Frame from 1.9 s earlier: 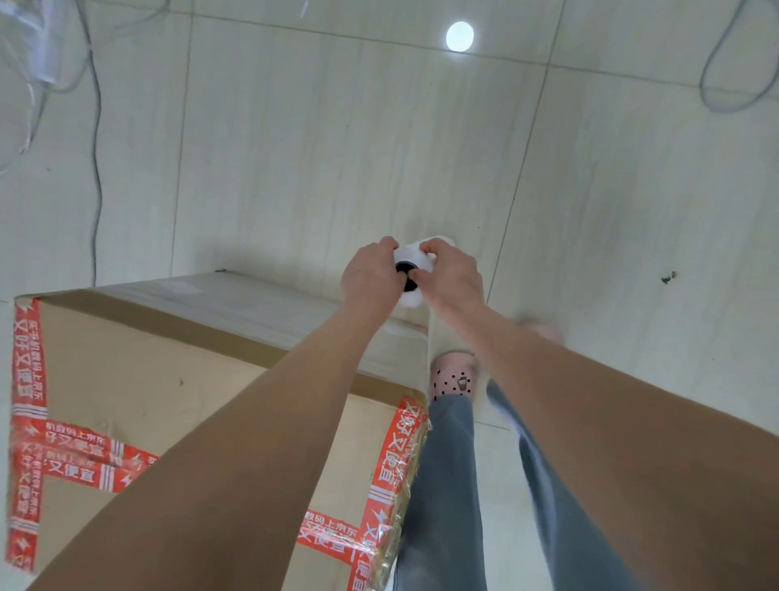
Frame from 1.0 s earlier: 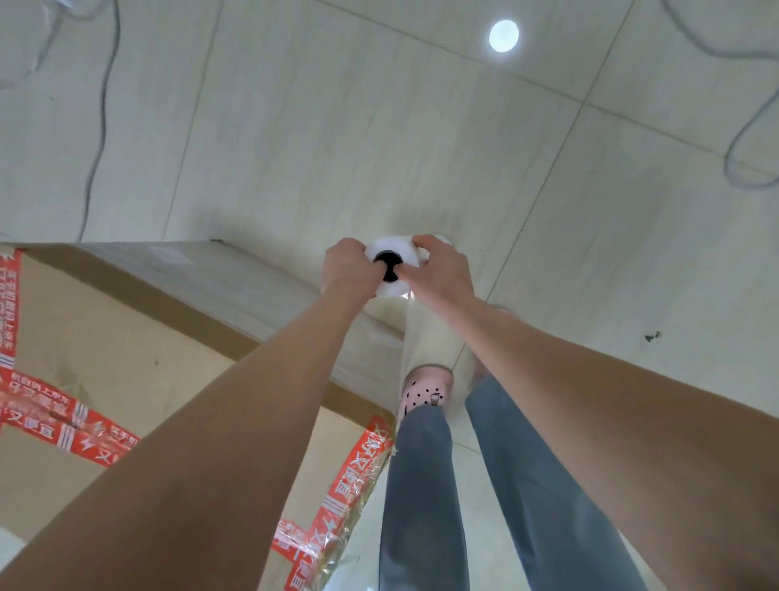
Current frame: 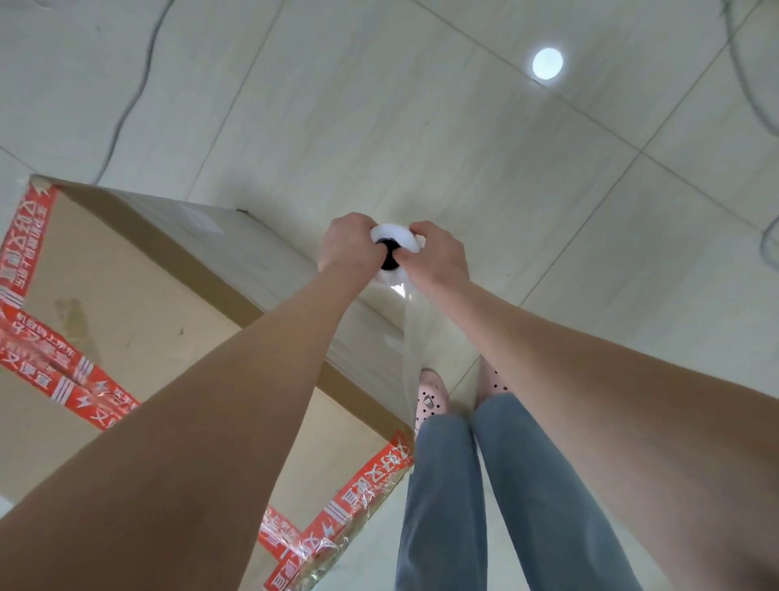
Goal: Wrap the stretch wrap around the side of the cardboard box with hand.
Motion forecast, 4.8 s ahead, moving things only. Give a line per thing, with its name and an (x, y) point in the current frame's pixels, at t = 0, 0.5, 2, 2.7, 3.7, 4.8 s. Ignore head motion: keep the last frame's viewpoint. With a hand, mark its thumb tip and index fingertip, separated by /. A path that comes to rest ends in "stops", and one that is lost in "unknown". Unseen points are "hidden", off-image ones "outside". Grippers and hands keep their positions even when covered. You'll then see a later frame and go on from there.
roll of clear stretch wrap: (391, 253) (324, 231) (293, 229) (284, 218) (227, 185) (209, 153)
left hand: (371, 243)/(376, 244) (315, 236)/(313, 238) (282, 234)/(284, 242) (262, 220)/(257, 216) (217, 195)/(204, 197) (204, 155)/(193, 174)
right hand: (402, 250)/(408, 228) (335, 223)/(346, 202) (298, 213)/(296, 201) (294, 198)/(285, 189) (228, 169)/(238, 150) (208, 134)/(205, 126)

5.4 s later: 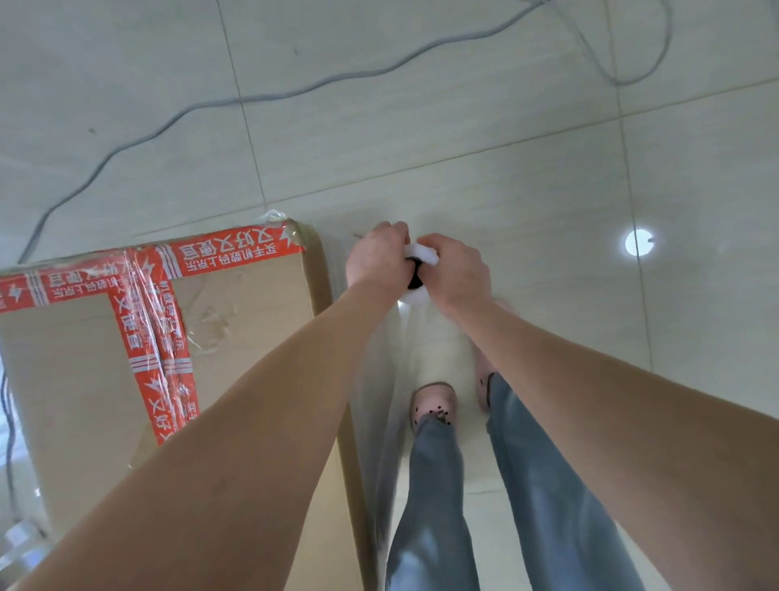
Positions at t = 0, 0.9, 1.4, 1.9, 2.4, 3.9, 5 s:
roll of clear stretch wrap: (415, 272) (403, 227) (381, 199) (382, 201) (361, 178) (298, 148) (261, 132)
left hand: (402, 252)/(401, 245) (385, 220)/(382, 217) (365, 197)/(358, 194) (363, 202)/(363, 197) (341, 179)/(343, 179) (291, 156)/(285, 165) (249, 140)/(246, 144)
right hand: (431, 260)/(417, 240) (416, 218)/(409, 200) (383, 201)/(392, 187) (386, 202)/(386, 195) (374, 178)/(366, 175) (290, 140)/(321, 133) (261, 120)/(261, 109)

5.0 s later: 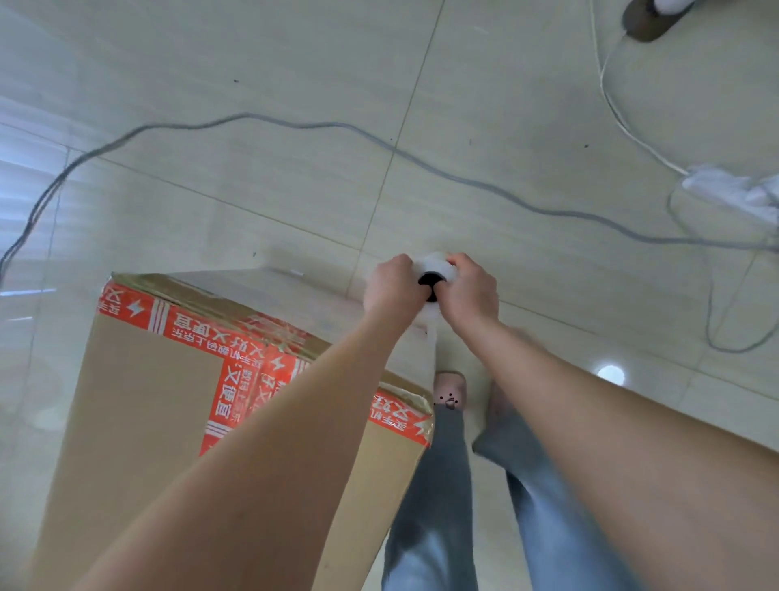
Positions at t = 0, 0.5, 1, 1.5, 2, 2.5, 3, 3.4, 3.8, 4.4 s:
roll of clear stretch wrap: (432, 281) (397, 255) (391, 237) (339, 208) (340, 192) (296, 180) (281, 173) (211, 167) (190, 187) (198, 187)
left hand: (419, 285)/(411, 277) (385, 255)/(382, 265) (367, 231)/(373, 220) (336, 221)/(339, 229) (327, 197)/(313, 165) (282, 191)/(284, 196) (255, 174)/(261, 171) (200, 175)/(195, 181) (184, 196)/(177, 203) (179, 196)/(190, 196)
right hand: (442, 279)/(443, 258) (406, 245)/(405, 217) (397, 231)/(393, 215) (353, 203)/(352, 191) (346, 196)/(340, 201) (298, 165)/(300, 147) (278, 165)/(277, 154) (210, 158)/(215, 144) (188, 172)/(189, 161) (190, 176)/(194, 169)

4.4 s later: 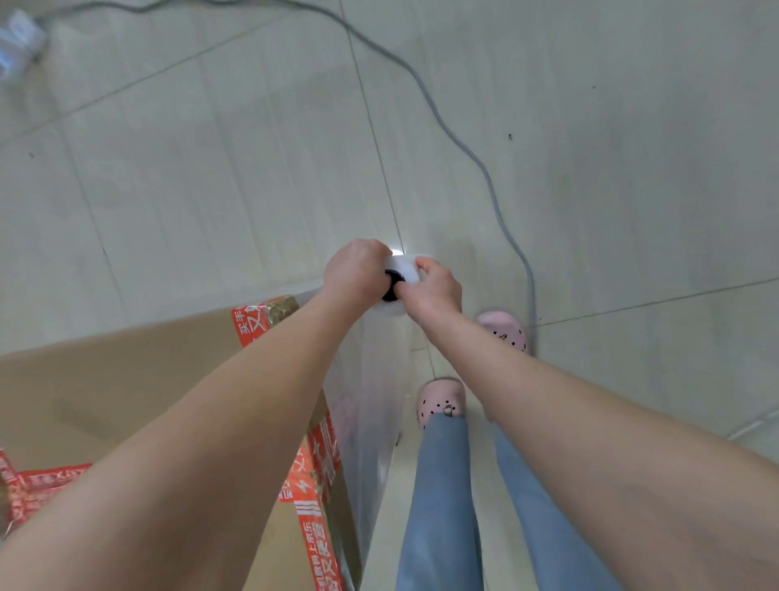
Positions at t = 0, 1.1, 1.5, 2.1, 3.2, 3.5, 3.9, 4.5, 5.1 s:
roll of clear stretch wrap: (396, 283) (346, 260) (341, 246) (293, 205) (245, 172) (206, 170) (213, 164) (196, 167) (170, 175)
left hand: (377, 273)/(382, 268) (333, 261)/(321, 267) (323, 241)/(333, 226) (280, 214)/(286, 221) (228, 178)/(232, 179) (202, 176)/(204, 190) (204, 174)/(210, 182) (178, 176)/(184, 176) (155, 188)/(159, 182)
right hand: (402, 283)/(408, 261) (354, 249)/(351, 223) (341, 245)/(345, 236) (291, 205)/(320, 186) (243, 161)/(244, 142) (204, 152)/(220, 134) (209, 144)/(220, 128) (183, 146)/(185, 132) (164, 162)/(170, 152)

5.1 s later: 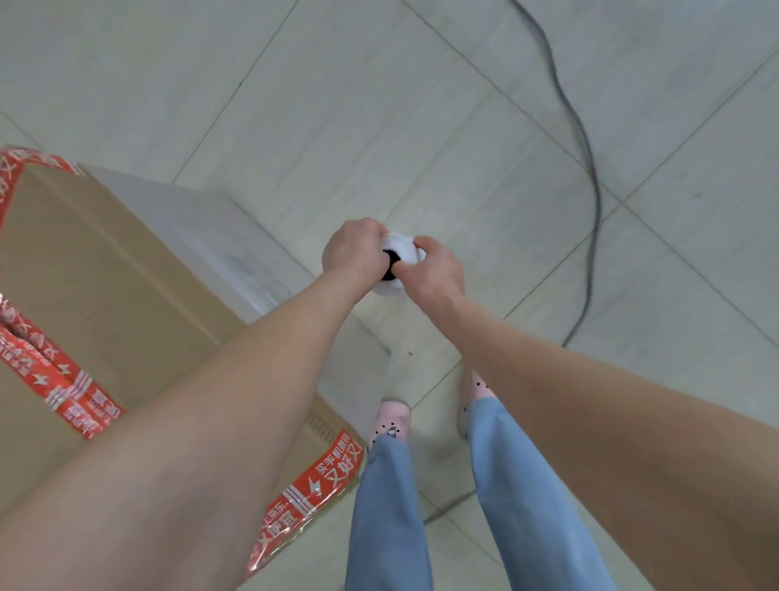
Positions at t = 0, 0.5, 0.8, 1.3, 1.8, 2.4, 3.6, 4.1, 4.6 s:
roll of clear stretch wrap: (393, 263) (337, 236) (338, 235) (343, 237) (309, 219) (255, 191) (215, 163) (205, 152) (195, 143)
left hand: (371, 254)/(380, 257) (326, 246)/(329, 248) (325, 247)/(330, 243) (327, 234)/(320, 221) (284, 219)/(286, 220) (232, 195)/(243, 195) (192, 165)/(205, 165) (188, 158)/(196, 165) (174, 143)/(189, 133)
right hand: (404, 263)/(412, 238) (351, 233)/(357, 224) (351, 228)/(354, 231) (351, 233)/(352, 227) (317, 211)/(320, 193) (254, 191)/(269, 176) (217, 153)/(217, 132) (201, 143)/(221, 125) (203, 138)/(197, 137)

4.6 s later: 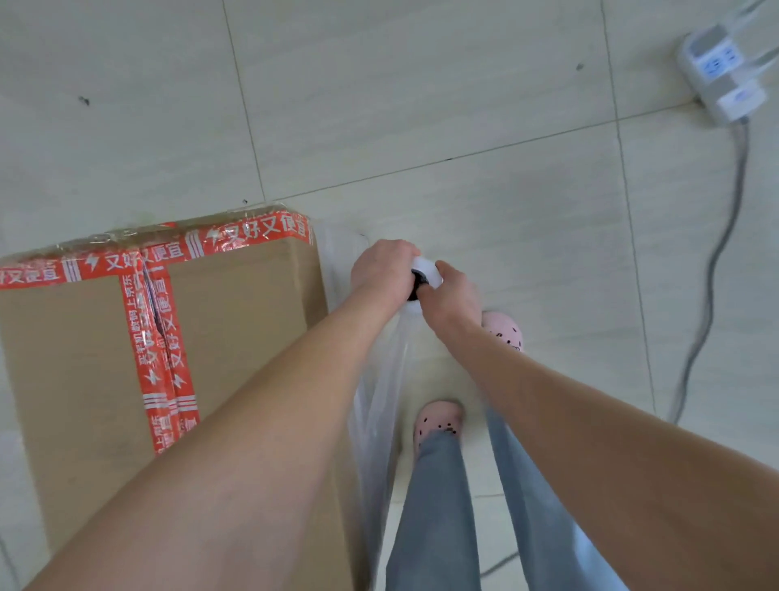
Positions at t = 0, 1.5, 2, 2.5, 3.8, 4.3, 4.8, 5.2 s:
roll of clear stretch wrap: (419, 283) (419, 219) (391, 196) (395, 188) (344, 137) (300, 113) (290, 109) (295, 107)
left hand: (403, 270)/(418, 266) (398, 205)/(395, 202) (380, 197)/(361, 196) (374, 173)/(372, 160) (326, 138)/(322, 136) (285, 117)/(281, 117) (272, 110)/(274, 110) (270, 93)/(270, 87)
right hand: (431, 289)/(424, 278) (435, 207)/(425, 189) (408, 188)/(408, 165) (403, 178)/(400, 165) (353, 131)/(356, 113) (306, 105)/(308, 86) (291, 95)/(311, 85) (301, 95)/(302, 83)

